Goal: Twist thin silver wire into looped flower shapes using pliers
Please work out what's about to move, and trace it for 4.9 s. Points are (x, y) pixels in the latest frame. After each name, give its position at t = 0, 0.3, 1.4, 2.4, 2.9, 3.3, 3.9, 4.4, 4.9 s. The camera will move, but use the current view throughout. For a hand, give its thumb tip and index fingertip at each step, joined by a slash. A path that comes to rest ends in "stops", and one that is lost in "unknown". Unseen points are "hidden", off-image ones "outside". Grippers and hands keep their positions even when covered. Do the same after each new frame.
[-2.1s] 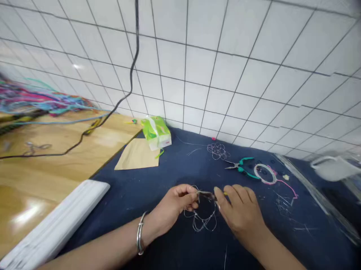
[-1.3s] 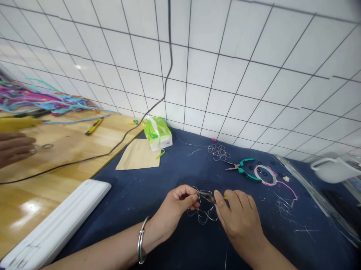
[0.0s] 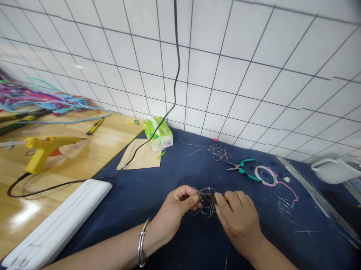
looped silver wire flower: (205, 203) (205, 204) (202, 197) (203, 198) (203, 199) (203, 199) (203, 196) (203, 196) (201, 198)
right hand: (219, 204)/(217, 195) (218, 203)/(217, 196) (220, 204)/(218, 195) (219, 202)/(217, 194) (218, 203)/(216, 194) (217, 204)/(215, 195) (217, 205)/(215, 201) (216, 205)/(216, 207) (219, 206)/(218, 213)

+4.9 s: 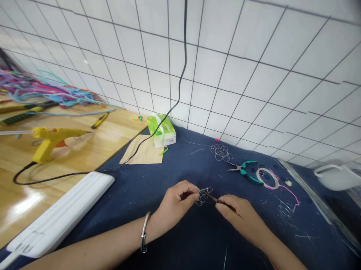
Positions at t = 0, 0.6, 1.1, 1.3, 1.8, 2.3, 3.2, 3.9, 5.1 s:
yellow-handled pliers: (216, 200) (214, 203) (214, 203) (214, 204) (215, 206) (216, 213) (223, 204) (231, 190) (231, 190)
looped silver wire flower: (203, 197) (201, 200) (200, 201) (198, 204) (199, 206) (205, 202) (203, 199) (205, 210) (207, 221)
left hand: (198, 194)/(199, 198) (196, 196)/(202, 198) (196, 195)/(199, 198) (197, 196)/(200, 198) (197, 196)/(199, 199) (199, 196)/(199, 200) (197, 188)/(198, 189) (203, 197)/(202, 198) (207, 207)/(206, 208)
right hand: (220, 205)/(219, 212) (217, 208)/(217, 214) (217, 208)/(219, 217) (216, 208)/(219, 219) (215, 208)/(215, 220) (218, 205)/(213, 225) (227, 206)/(221, 215) (210, 222)/(215, 193) (210, 214)/(207, 206)

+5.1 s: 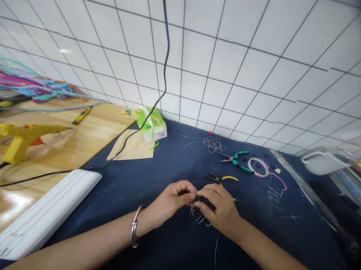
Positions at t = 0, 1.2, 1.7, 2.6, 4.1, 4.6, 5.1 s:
right hand: (200, 202)/(198, 195) (206, 200)/(203, 199) (207, 195)/(205, 199) (207, 193)/(200, 192) (209, 190)/(207, 185) stops

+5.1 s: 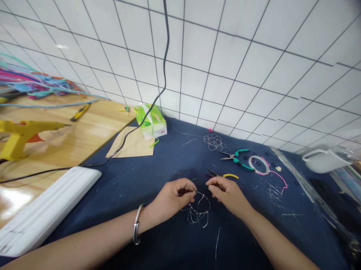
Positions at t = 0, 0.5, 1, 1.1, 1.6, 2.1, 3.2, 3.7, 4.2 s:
looped silver wire flower: (198, 208) (197, 205) (197, 206) (196, 205) (194, 204) (195, 207) (194, 210) (191, 209) (187, 207)
short silver wire strand: (217, 246) (217, 258) (215, 218) (212, 200) (200, 189) (199, 191) (195, 197) stops
right hand: (212, 186)/(208, 184) (223, 250)/(221, 250) (226, 218)/(225, 224) (221, 200)/(223, 206) (208, 194)/(203, 192) (207, 205)/(200, 197) (204, 204)/(197, 202) (201, 208)/(196, 204) (198, 207)/(194, 200)

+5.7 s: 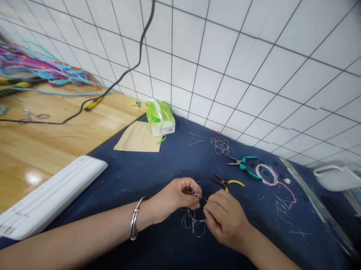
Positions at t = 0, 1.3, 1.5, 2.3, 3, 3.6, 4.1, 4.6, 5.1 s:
yellow-handled pliers: (226, 184) (222, 198) (221, 200) (218, 206) (218, 207) (221, 204) (219, 204) (218, 205) (215, 205)
left hand: (201, 203)/(200, 195) (200, 199)/(201, 188) (202, 203)/(201, 191) (202, 211)/(203, 196) stops
right hand: (209, 212)/(205, 213) (223, 204)/(222, 200) (221, 206)/(219, 200) (220, 211)/(217, 209) (221, 212)/(218, 212) (222, 210)/(219, 202) (221, 209)/(218, 202) (221, 210)/(218, 206) (220, 211)/(216, 204)

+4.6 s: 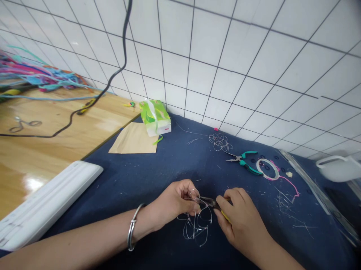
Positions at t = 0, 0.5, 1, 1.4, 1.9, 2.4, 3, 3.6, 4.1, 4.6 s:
right hand: (220, 210)/(217, 205) (219, 210)/(215, 203) (219, 212)/(214, 203) (218, 211)/(214, 202) (219, 210)/(215, 202) (220, 207)/(216, 200) (222, 206)/(219, 196) stops

